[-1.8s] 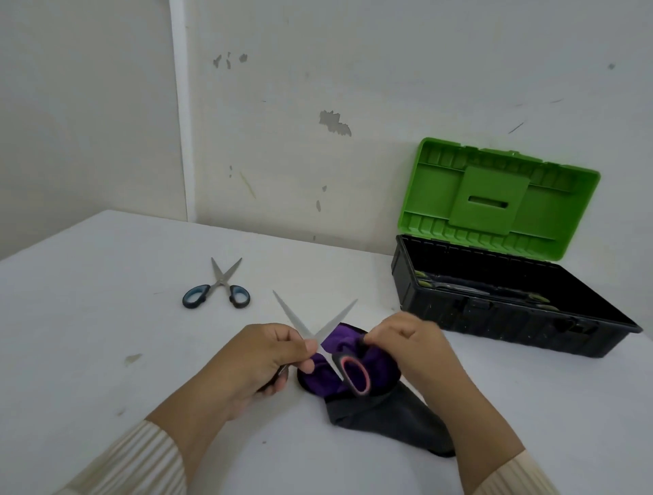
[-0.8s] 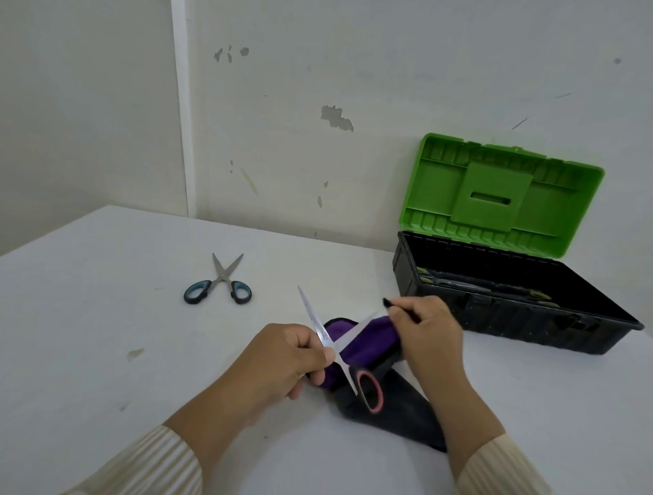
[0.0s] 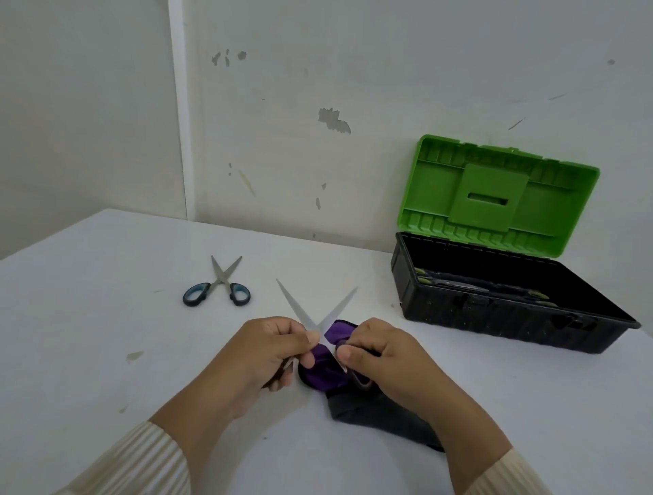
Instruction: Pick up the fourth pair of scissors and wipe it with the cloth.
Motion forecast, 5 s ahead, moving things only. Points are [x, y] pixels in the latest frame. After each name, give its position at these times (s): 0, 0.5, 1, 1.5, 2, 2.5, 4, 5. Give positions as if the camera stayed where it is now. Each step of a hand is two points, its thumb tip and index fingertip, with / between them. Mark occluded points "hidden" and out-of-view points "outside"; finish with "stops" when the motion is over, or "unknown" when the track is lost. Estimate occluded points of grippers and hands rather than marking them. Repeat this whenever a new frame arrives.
scissors with red and black handles: [317, 334] [313, 323] [320, 325] [322, 332] [322, 333] [318, 317] [336, 313] [528, 307]
gray and purple cloth: [361, 396] [353, 396] [353, 391] [348, 395] [355, 388] [337, 393] [344, 379] [344, 379]
left hand: [316, 335]/[314, 348] [321, 332]/[322, 337] [320, 335]/[326, 354] [319, 338]/[326, 358] [318, 339]/[323, 360] [314, 343]/[323, 355] [316, 332]/[329, 321] [488, 379]/[462, 337]
right hand: [335, 348]/[340, 365] [326, 339]/[338, 363] [340, 334]/[327, 320] [338, 330]/[325, 327] [346, 326]/[333, 315] [328, 339]/[318, 335] [343, 329]/[333, 325] [518, 305]/[515, 313]

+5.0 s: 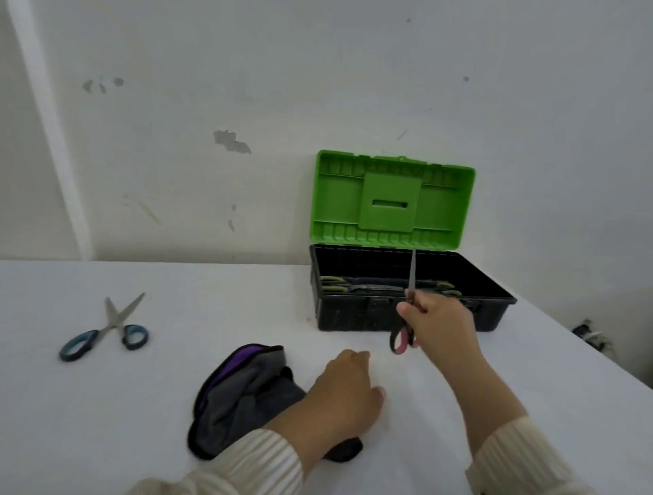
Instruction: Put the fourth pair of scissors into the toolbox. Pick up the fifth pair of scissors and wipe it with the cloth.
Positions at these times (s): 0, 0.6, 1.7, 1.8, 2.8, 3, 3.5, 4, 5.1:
scissors with red and black handles: [410, 303] [423, 290] hidden hidden hidden hidden hidden hidden hidden
scissors with blue and black handles: [113, 326] [113, 326] [122, 325] [124, 323] [204, 338] [205, 344] [218, 359] [228, 361] [221, 360]
gray and purple cloth: [250, 401] [250, 401] [241, 413] [238, 413] [241, 411] [241, 412] [240, 420] stops
left hand: [384, 378]/[365, 340] [387, 359]/[366, 329] [96, 336]/[101, 322] [88, 339]/[80, 335] [188, 356]/[196, 359] [177, 347]/[187, 365] [195, 368]/[189, 389] stops
right hand: [401, 302]/[402, 311] [438, 289]/[442, 294] [224, 350]/[235, 360] [226, 350]/[244, 366] [234, 347]/[226, 362] [234, 347]/[228, 363] [211, 356]/[195, 352] [210, 349]/[203, 351] [211, 358]/[204, 362]

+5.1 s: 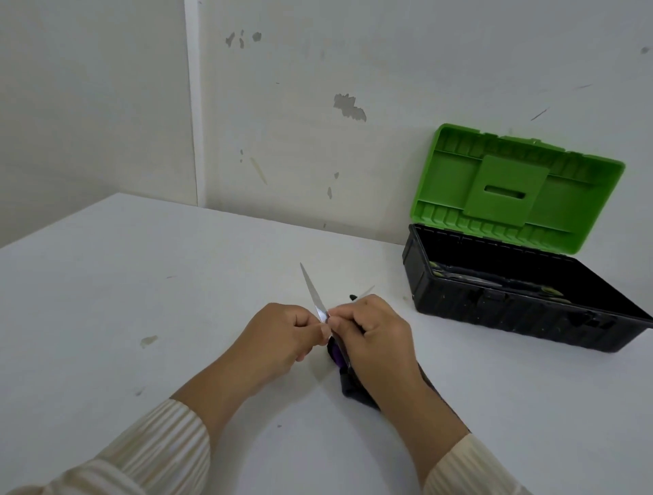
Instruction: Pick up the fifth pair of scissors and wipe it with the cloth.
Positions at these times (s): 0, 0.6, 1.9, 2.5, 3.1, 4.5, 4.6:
gray and purple cloth: [354, 378] [391, 376] [360, 374] [355, 385] [357, 381] [391, 378] [391, 374]
left hand: [327, 323]/[316, 343] [329, 323]/[322, 345] [324, 330]/[338, 330] [323, 339]/[346, 335] [323, 337]/[349, 334] [320, 318]/[309, 334] [321, 326]/[312, 341]
right hand: [336, 316]/[330, 318] [387, 303]/[379, 302] [345, 310]/[336, 298] [330, 317]/[333, 319] [344, 316]/[332, 313] [374, 316]/[368, 312] [396, 305]/[388, 284]

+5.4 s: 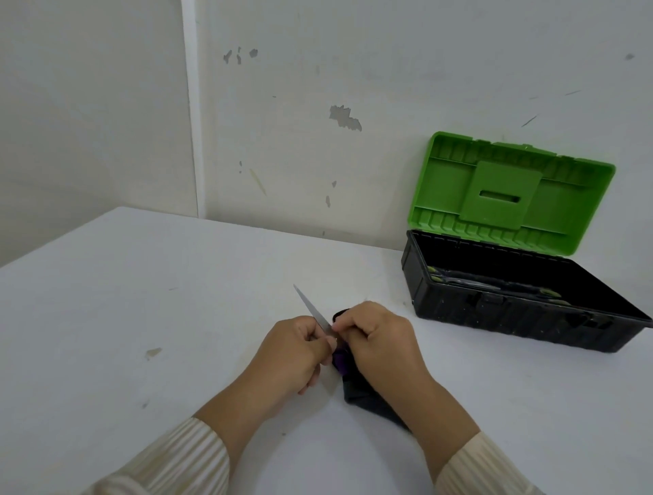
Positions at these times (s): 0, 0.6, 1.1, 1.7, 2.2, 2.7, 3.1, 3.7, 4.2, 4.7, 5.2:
scissors with blue and black handles: [331, 333] [334, 337] [336, 343] [338, 311] [306, 310] [346, 328] [332, 321] [337, 326] [335, 322] [298, 298] [342, 320]
gray and purple cloth: [358, 385] [362, 384] [369, 386] [381, 384] [390, 377] [377, 384] [354, 389] [361, 384] [389, 373] [364, 392] [366, 383]
left hand: [328, 339]/[325, 352] [329, 341]/[323, 354] [335, 343]/[325, 361] [302, 299]/[314, 309] [313, 318]/[314, 329] [339, 331]/[344, 356] [328, 333]/[334, 352] [331, 329]/[335, 349] [328, 326]/[331, 343] [293, 306]/[299, 319] [339, 325]/[338, 342]
right hand: [352, 326]/[332, 325] [348, 315]/[340, 312] [361, 314]/[354, 315] [360, 317]/[363, 338] [394, 329]/[380, 312] [362, 308]/[348, 300] [341, 330]/[326, 324] [346, 317]/[339, 309] [400, 287]/[398, 283] [329, 339]/[329, 339] [348, 308]/[349, 308]

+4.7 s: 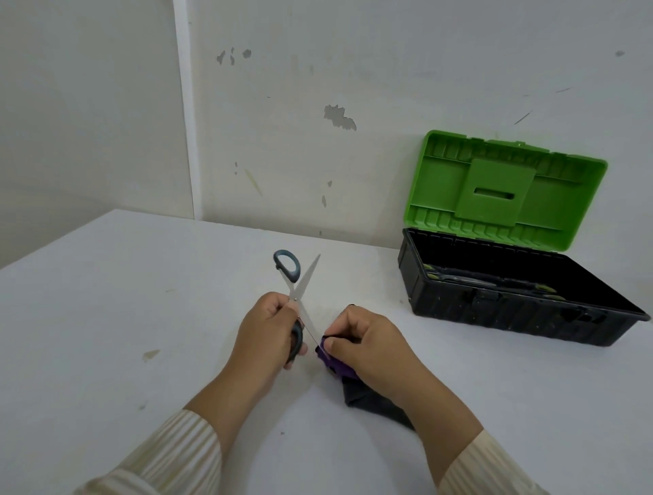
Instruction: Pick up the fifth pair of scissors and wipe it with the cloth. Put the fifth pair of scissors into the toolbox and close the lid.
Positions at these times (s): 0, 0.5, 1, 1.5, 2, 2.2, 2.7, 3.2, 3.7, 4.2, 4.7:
scissors with blue and black handles: [295, 298] [339, 319] [332, 317] [264, 286] [328, 283] [345, 279] [377, 300] [540, 315] [548, 281] hidden hidden
gray and purple cloth: [362, 390] [363, 381] [375, 369] [350, 380] [364, 377] stops
left hand: [290, 305]/[296, 319] [336, 324]/[335, 340] [326, 320]/[328, 335] [270, 289]/[283, 293] [286, 291]/[290, 286] [323, 315]/[335, 319] [348, 337]/[357, 336] [504, 366]/[485, 327] [500, 356]/[474, 326] [495, 353]/[472, 325] [502, 237]/[497, 216]
right hand: [326, 338]/[326, 338] [345, 306]/[345, 306] [368, 292]/[371, 291] [321, 318]/[321, 327] [352, 315]/[343, 315] [354, 313]/[346, 312] [373, 287]/[367, 297] [532, 313]/[525, 319] [559, 282]/[555, 289] [553, 293]/[550, 299] [532, 242]/[526, 240]

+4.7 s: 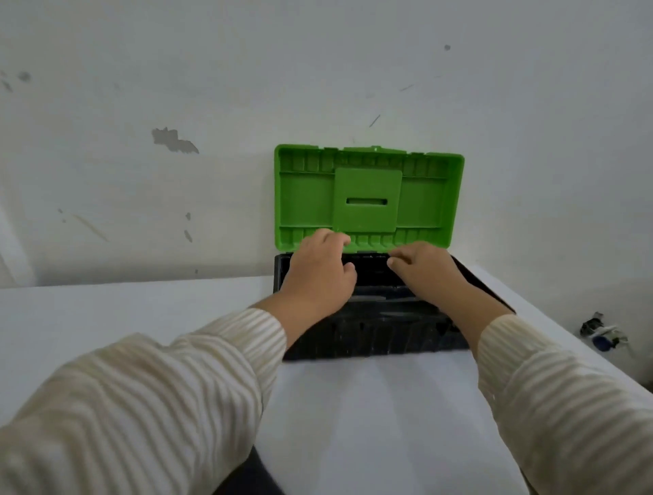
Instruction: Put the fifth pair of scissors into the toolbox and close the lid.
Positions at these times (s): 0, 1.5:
green toolbox lid: [367, 200] [390, 271]
left hand: [350, 259]/[347, 234] [320, 394]/[314, 329]
right hand: [390, 255]/[389, 252] [422, 316]/[420, 271]

